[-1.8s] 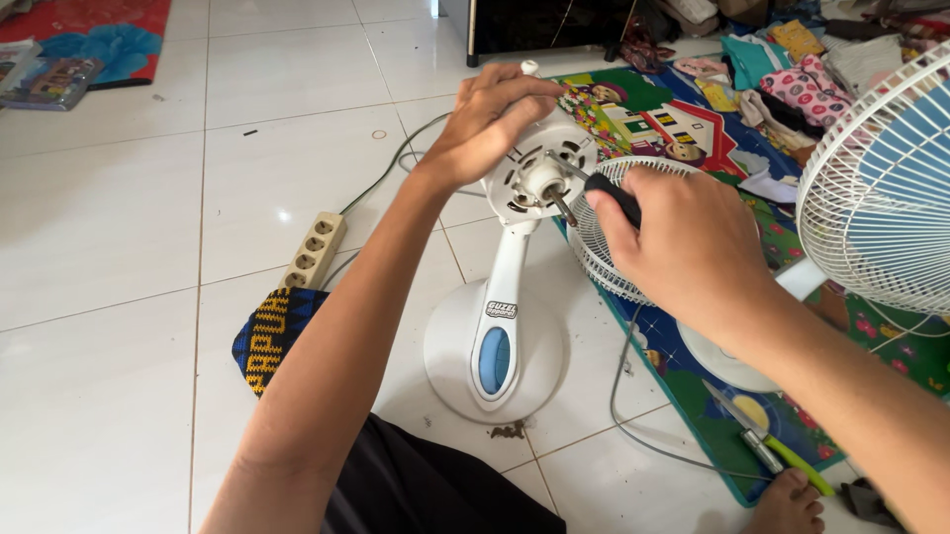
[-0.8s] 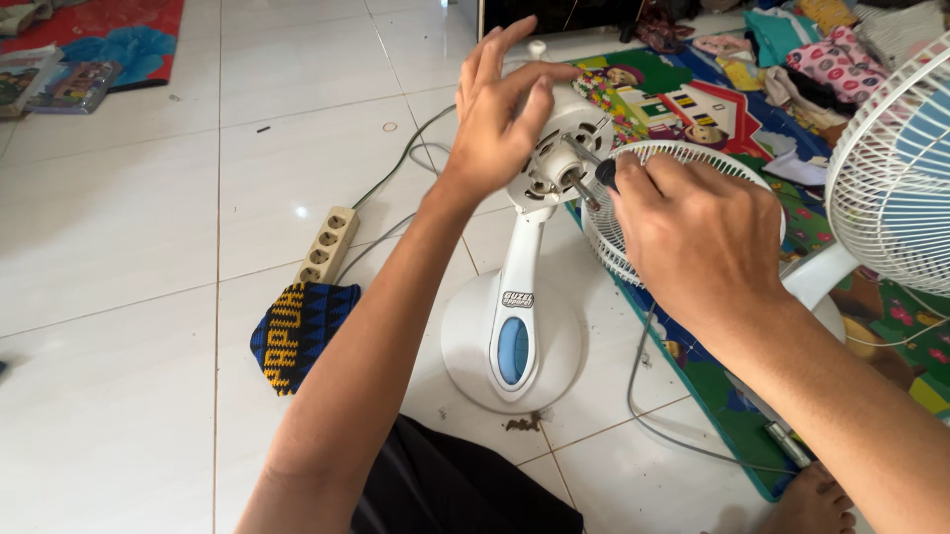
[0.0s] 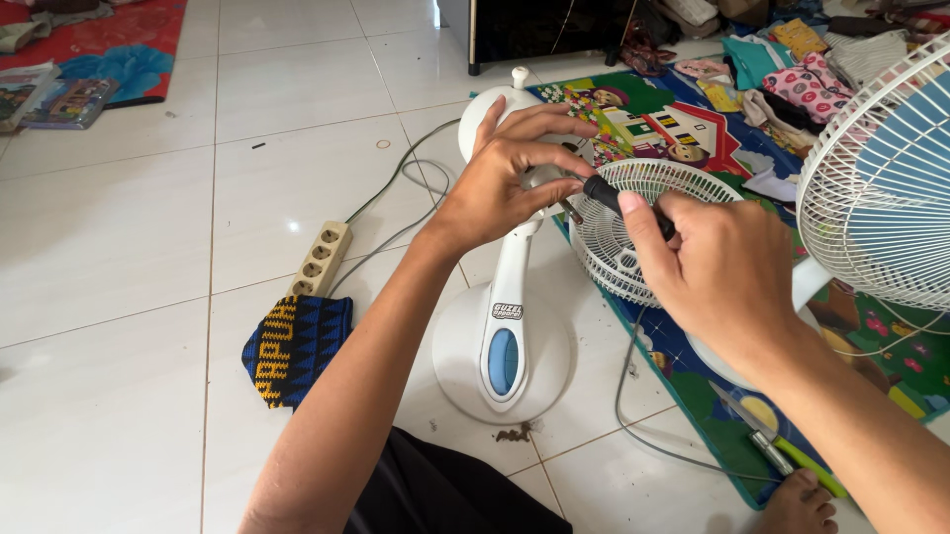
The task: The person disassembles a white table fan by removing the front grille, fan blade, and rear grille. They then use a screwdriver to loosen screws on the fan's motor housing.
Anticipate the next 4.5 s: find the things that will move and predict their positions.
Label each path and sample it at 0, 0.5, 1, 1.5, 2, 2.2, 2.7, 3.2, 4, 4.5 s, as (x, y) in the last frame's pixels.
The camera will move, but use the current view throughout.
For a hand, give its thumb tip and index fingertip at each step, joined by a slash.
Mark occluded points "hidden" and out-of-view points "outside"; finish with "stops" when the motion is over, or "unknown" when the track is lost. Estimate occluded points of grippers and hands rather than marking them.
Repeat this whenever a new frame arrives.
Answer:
right hand: (624, 207)/(663, 247) (616, 225)/(657, 222) (624, 232)/(662, 234) (635, 211)/(669, 258) (629, 218)/(673, 254) (638, 216)/(672, 256) (633, 222)/(671, 251) (634, 238)/(673, 224) (628, 231)/(660, 232) (641, 216)/(670, 238)

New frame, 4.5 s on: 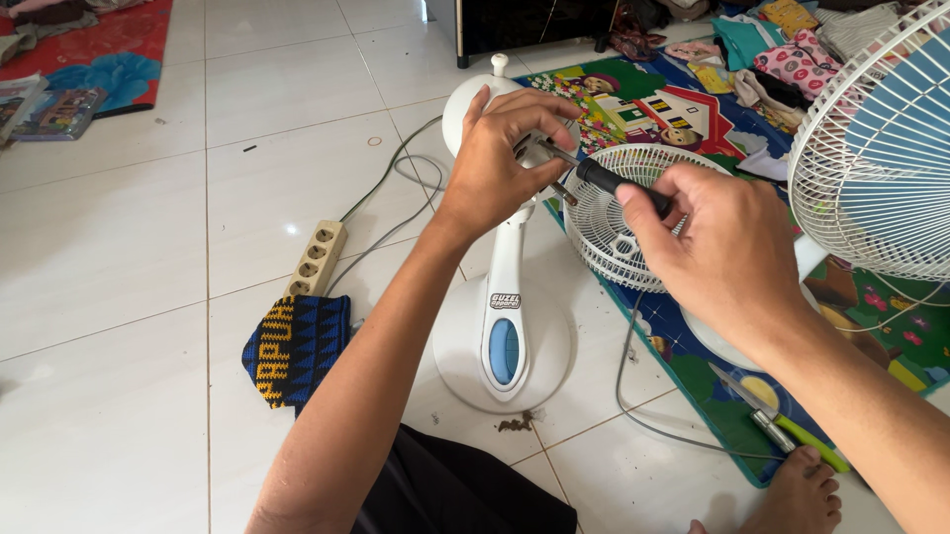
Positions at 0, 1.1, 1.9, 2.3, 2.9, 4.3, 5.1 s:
left hand: (566, 169)/(567, 151) (564, 171)/(567, 163) (558, 164)/(574, 154) (565, 166)/(568, 158) (563, 171)/(572, 156) (566, 168)/(560, 159) (525, 153)/(549, 143)
right hand: (622, 198)/(653, 219) (615, 215)/(647, 190) (617, 203)/(654, 201) (617, 199)/(647, 204) (622, 207)/(652, 205) (630, 191)/(656, 231) (628, 216)/(671, 201)

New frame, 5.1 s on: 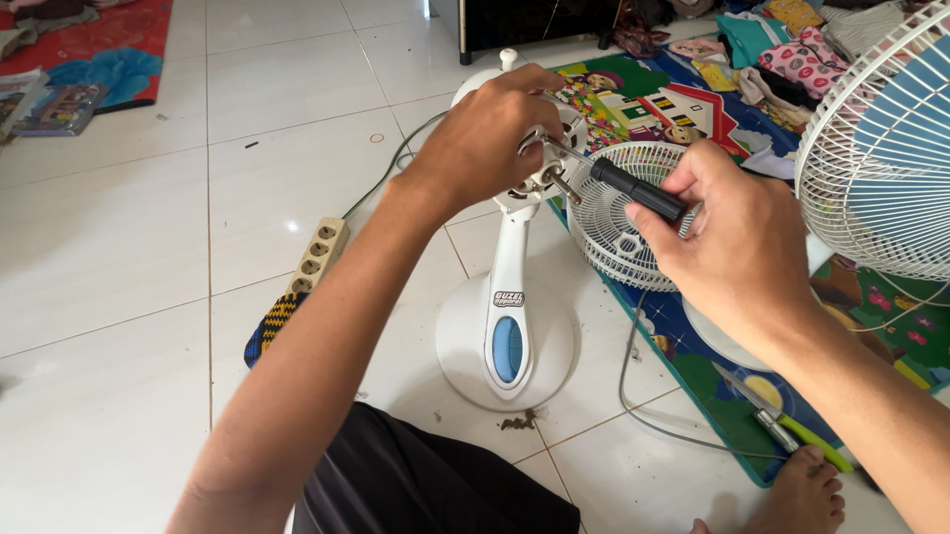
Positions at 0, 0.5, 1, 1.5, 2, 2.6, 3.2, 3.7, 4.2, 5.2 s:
black-handled screwdriver: (612, 175) (606, 180) (619, 179) (697, 229) (692, 329) (709, 348) (658, 316) (608, 267) (633, 237) (547, 218)
small metal screw: (543, 136) (542, 139) (545, 137) hidden hidden hidden (645, 371) stops
left hand: (529, 146)/(553, 136) (532, 139)/(542, 139) (544, 138)/(541, 139) (678, 252)/(672, 236) (619, 343)/(617, 343) (643, 362)/(641, 364) (616, 327)/(627, 316) (561, 273)/(571, 257) (538, 234)/(521, 244) (523, 214)/(511, 100)
right hand: (633, 210)/(676, 194) (633, 223)/(669, 205) (641, 218)/(678, 200) (666, 245)/(694, 232) (689, 340)/(704, 325) (707, 353)/(725, 344) (668, 312)/(678, 310) (620, 271)/(617, 270) (619, 239)/(628, 224) (543, 239)/(568, 224)

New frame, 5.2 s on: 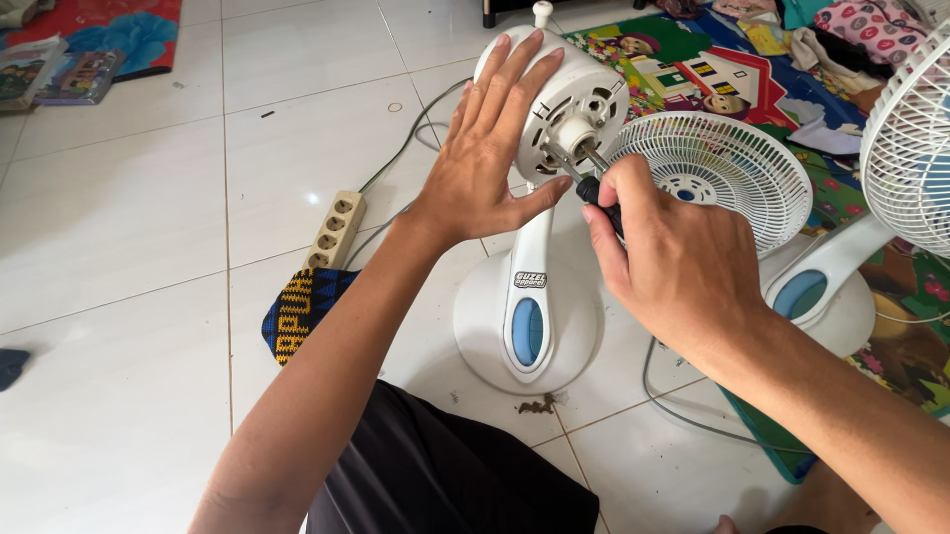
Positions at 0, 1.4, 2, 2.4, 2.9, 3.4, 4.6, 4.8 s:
left hand: (564, 188)/(556, 57) (568, 192)/(551, 53) (567, 191)/(553, 52) (547, 198)/(570, 161) (564, 190)/(565, 172) (579, 215)/(597, 169) (601, 218)/(603, 171) (598, 217)/(611, 183)
right hand: (588, 215)/(617, 199) (591, 202)/(635, 219) (595, 202)/(641, 207) (594, 202)/(634, 200) (602, 225)/(664, 259) (604, 233)/(653, 225) (604, 233)/(653, 248) (608, 240)/(654, 234)

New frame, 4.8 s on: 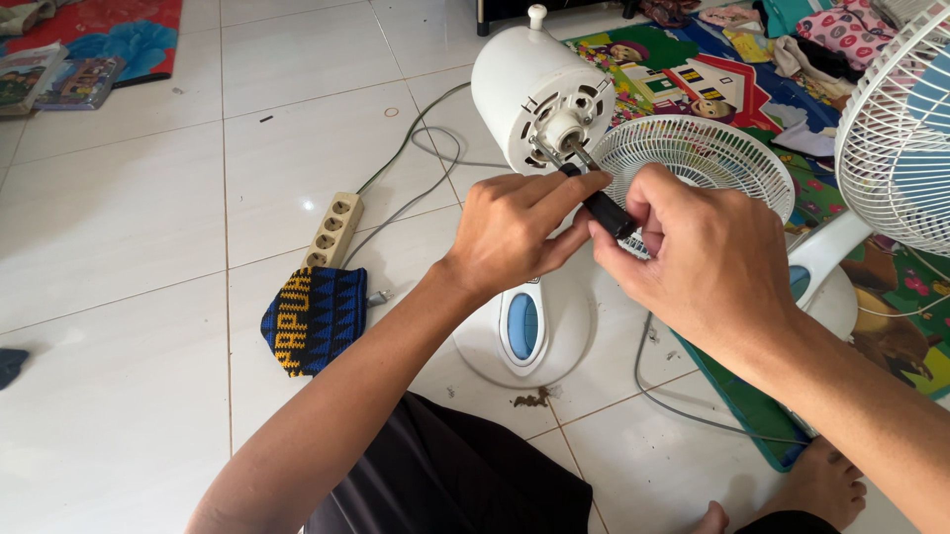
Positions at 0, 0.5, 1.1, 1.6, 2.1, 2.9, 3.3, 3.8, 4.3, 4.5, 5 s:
left hand: (589, 211)/(600, 178) (596, 210)/(588, 180) (606, 202)/(583, 174) (587, 208)/(577, 180) (575, 204)/(588, 177) (576, 196)/(576, 170) (571, 202)/(587, 172) (581, 204)/(583, 168) (588, 195)/(561, 178) (577, 205)/(577, 160) (591, 194)/(569, 175)
right hand: (598, 232)/(641, 226) (593, 225)/(641, 247) (598, 214)/(646, 252) (588, 235)/(646, 246) (595, 239)/(645, 239) (589, 231)/(643, 256) (596, 242)/(647, 244) (594, 233)/(642, 254) (593, 228)/(641, 260) (590, 241)/(642, 248) (593, 226)/(644, 263)

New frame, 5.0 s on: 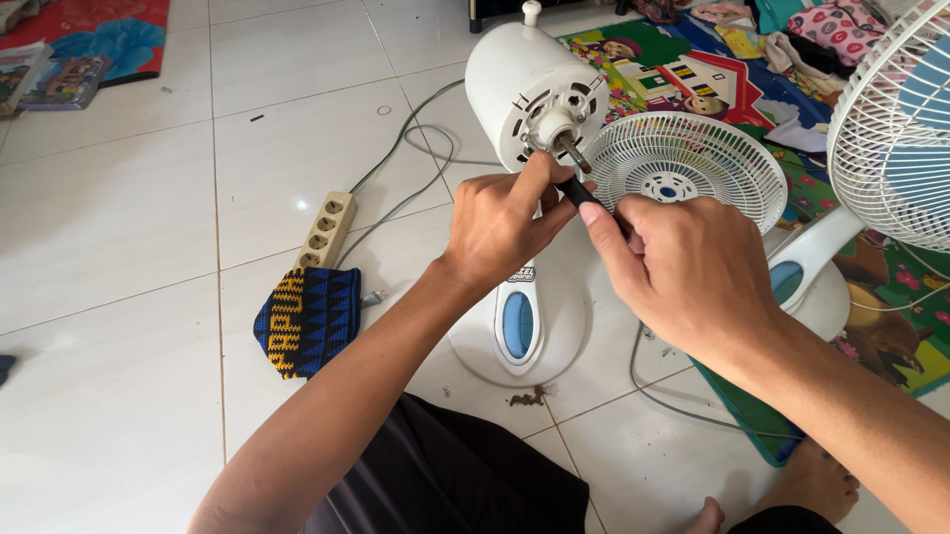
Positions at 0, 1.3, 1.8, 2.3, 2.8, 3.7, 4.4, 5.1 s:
black-handled screwdriver: (576, 193) (575, 191) (576, 191) (579, 189) (583, 202) (675, 332) (696, 334) (667, 234)
small metal screw: (525, 138) hidden (531, 144) (531, 143) (530, 140) hidden (644, 335) hidden
left hand: (581, 191)/(558, 172) (531, 183)/(542, 139) (512, 152)/(531, 130) (517, 138)/(524, 134) (529, 148)/(531, 135) (648, 335)/(645, 328) (639, 337)/(638, 333) (620, 259)/(614, 248)
right hand: (582, 222)/(634, 259) (585, 234)/(623, 240) (590, 232)/(628, 226) (599, 228)/(638, 231) (597, 237)/(648, 241) (679, 334)/(700, 329) (699, 336)/(719, 336) (690, 212)/(711, 233)

